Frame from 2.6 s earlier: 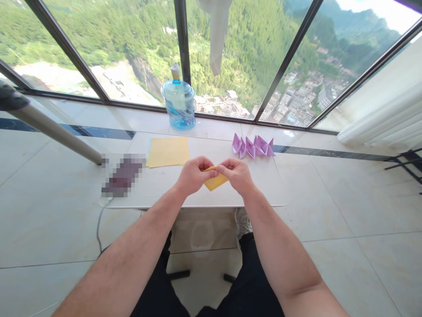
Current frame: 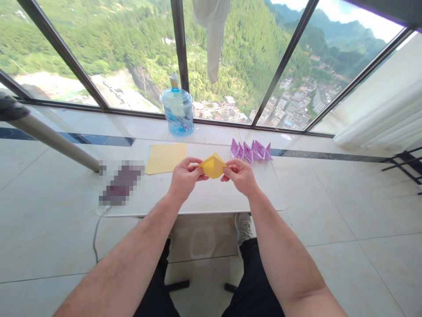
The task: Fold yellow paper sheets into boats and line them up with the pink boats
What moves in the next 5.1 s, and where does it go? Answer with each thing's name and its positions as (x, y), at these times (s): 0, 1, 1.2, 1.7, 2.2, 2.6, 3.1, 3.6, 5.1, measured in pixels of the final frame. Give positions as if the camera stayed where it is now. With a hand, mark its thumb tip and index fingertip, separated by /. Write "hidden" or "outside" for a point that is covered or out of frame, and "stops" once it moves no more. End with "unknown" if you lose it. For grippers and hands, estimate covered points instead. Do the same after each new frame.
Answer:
right hand: (221, 169)/(224, 168) (226, 171)/(218, 166) (226, 171)/(218, 166) (226, 172)/(220, 169) (224, 175)/(217, 174) (218, 173)/(218, 168) (217, 170)/(220, 175) stops

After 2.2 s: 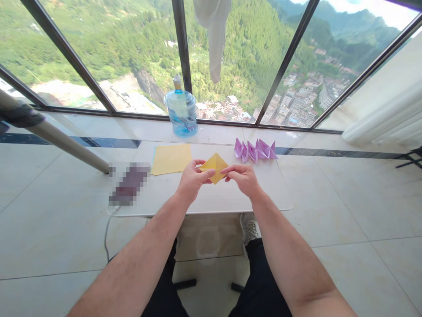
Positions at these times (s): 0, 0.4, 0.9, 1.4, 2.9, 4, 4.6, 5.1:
left hand: (216, 170)/(207, 164) (218, 171)/(210, 166) (218, 171)/(210, 167) (215, 171)/(209, 171) (205, 163)/(210, 166) (212, 170)/(209, 171) stops
right hand: (228, 174)/(221, 174) (222, 173)/(223, 167) (222, 169)/(225, 175) (222, 172)/(224, 176) (222, 169)/(224, 175) (221, 170)/(223, 174) (224, 169)/(223, 171) (225, 170)/(220, 165)

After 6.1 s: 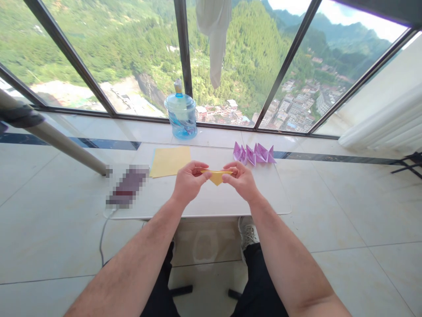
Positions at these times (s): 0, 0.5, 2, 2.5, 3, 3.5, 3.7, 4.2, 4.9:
folded yellow paper: (216, 177) (219, 178) (217, 180) (216, 187) (216, 185) (216, 180) (217, 180) (215, 178) (215, 177)
left hand: (214, 173)/(209, 169) (219, 177)/(213, 174) (213, 170)/(208, 176) (215, 180)/(212, 182) stops
right hand: (222, 176)/(222, 169) (219, 176)/(219, 175) (217, 176)/(217, 178) (213, 181)/(216, 184) (216, 180)/(219, 181) (218, 177)/(223, 178) (220, 176)/(224, 177) (222, 172)/(221, 172) (222, 171)/(219, 170)

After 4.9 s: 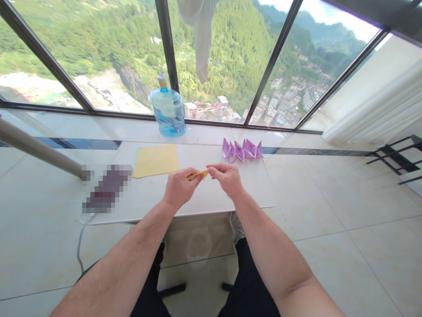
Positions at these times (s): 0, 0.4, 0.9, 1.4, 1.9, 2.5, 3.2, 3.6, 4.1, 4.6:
folded yellow paper: (201, 174) (201, 174) (204, 179) (203, 184) (204, 182) (202, 183) (202, 173) (204, 173) (206, 176) (206, 172)
left hand: (203, 175)/(202, 178) (203, 177)/(202, 180) (204, 176)/(203, 179) (205, 176)/(205, 180) (201, 178)/(202, 180) (200, 182)/(205, 184) (208, 182)/(206, 169) (204, 184)/(206, 170) (203, 175)/(204, 174) (203, 175)/(206, 166)
right hand: (208, 169)/(206, 167) (208, 169)/(206, 167) (208, 170)/(208, 173) (204, 176)/(207, 178) (207, 172)/(210, 177) (205, 172)/(206, 172) (202, 177)/(203, 170) (205, 175)/(205, 176) (209, 174)/(208, 176) (209, 172)/(210, 172)

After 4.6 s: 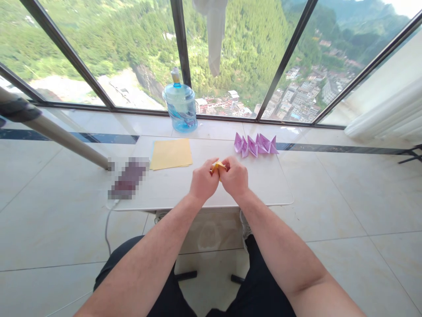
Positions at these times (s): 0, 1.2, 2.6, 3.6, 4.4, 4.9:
left hand: (215, 169)/(218, 160) (219, 168)/(219, 158) (224, 166)/(222, 160) (218, 175)/(220, 167) (221, 166)/(218, 158) (221, 166)/(219, 159)
right hand: (221, 166)/(222, 166) (224, 161)/(228, 159) (224, 161)/(223, 161) (221, 165)/(222, 168) (219, 163)/(220, 161) (219, 163)/(219, 161)

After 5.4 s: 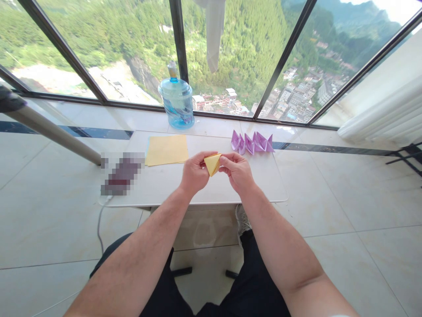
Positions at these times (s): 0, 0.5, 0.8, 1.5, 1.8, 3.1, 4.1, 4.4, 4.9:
left hand: (217, 165)/(218, 155) (223, 164)/(218, 156) (223, 163)/(218, 159) (224, 170)/(220, 166) (224, 170)/(219, 168) (219, 164)/(217, 162) (212, 162)/(211, 164) (203, 150)/(199, 151) (206, 151)/(204, 152)

